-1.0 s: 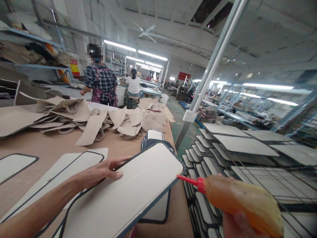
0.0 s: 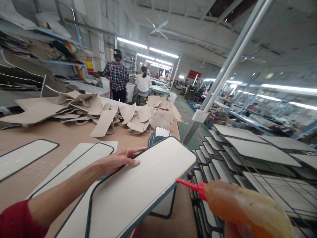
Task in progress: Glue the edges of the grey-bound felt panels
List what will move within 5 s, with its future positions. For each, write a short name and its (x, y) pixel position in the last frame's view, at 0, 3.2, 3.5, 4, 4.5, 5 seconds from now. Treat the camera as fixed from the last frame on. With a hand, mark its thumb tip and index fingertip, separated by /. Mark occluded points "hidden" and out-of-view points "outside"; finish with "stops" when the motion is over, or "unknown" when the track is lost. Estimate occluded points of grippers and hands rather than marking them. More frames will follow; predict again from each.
amber glue squeeze bottle with red nozzle: (240, 206) hidden (226, 166) (216, 192) (209, 192) (204, 187)
grey-bound felt panel: (141, 185) (158, 162) (161, 173) (162, 174) (166, 178) (169, 183)
left hand: (141, 164)/(149, 148) (158, 145)/(156, 134) (163, 152)/(162, 138) (166, 154)/(163, 139) (163, 157)/(167, 143) (163, 165)/(171, 147)

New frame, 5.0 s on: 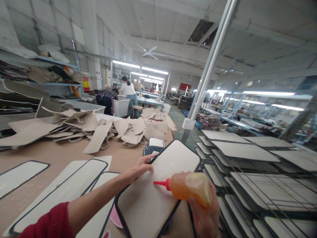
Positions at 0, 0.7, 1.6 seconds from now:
amber glue squeeze bottle with red nozzle: (188, 187) (216, 171) (210, 201)
grey-bound felt panel: (158, 188) (162, 191) (166, 193)
left hand: (153, 171)/(161, 155) (158, 173)/(165, 156) (161, 174)/(162, 157)
right hand: (192, 190)/(202, 173) (213, 177)/(227, 170) (213, 204)/(218, 187)

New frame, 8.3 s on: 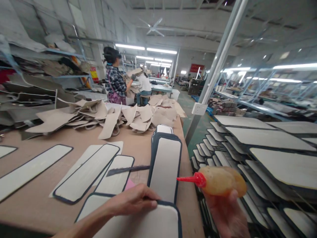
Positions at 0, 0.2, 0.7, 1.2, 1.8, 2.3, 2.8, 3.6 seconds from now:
amber glue squeeze bottle with red nozzle: (220, 182) (221, 171) (197, 156) (191, 158) (195, 159) (209, 163) (208, 167) (206, 175)
grey-bound felt panel: (131, 223) (116, 218) (117, 206) (116, 207) (116, 204) (113, 194) (115, 191) (112, 182)
left hand: (160, 203)/(162, 215) (154, 196)/(161, 194) (151, 189)/(155, 194) (147, 195)/(154, 195) (148, 189)/(153, 191) (147, 171)/(149, 173) (147, 162)/(144, 164) (142, 154)/(138, 158)
right hand: (234, 187)/(222, 170) (232, 177)/(219, 157) (207, 159)/(196, 141) (199, 159)/(188, 142) (204, 163)/(192, 143) (211, 167)/(209, 149) unknown

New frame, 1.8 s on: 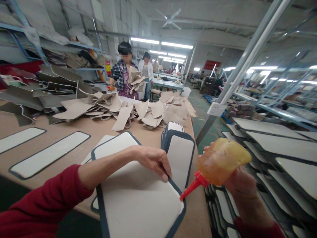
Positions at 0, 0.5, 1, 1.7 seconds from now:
amber glue squeeze bottle with red nozzle: (221, 162) (234, 168) (233, 172) (231, 180)
grey-bound felt panel: (137, 193) (134, 184) (134, 181) (131, 172)
left hand: (168, 184)/(171, 187) (166, 167)/(166, 168) (165, 158)/(161, 160) (161, 149)/(155, 153)
right hand: (234, 167)/(217, 144) (239, 173)/(234, 154) unknown

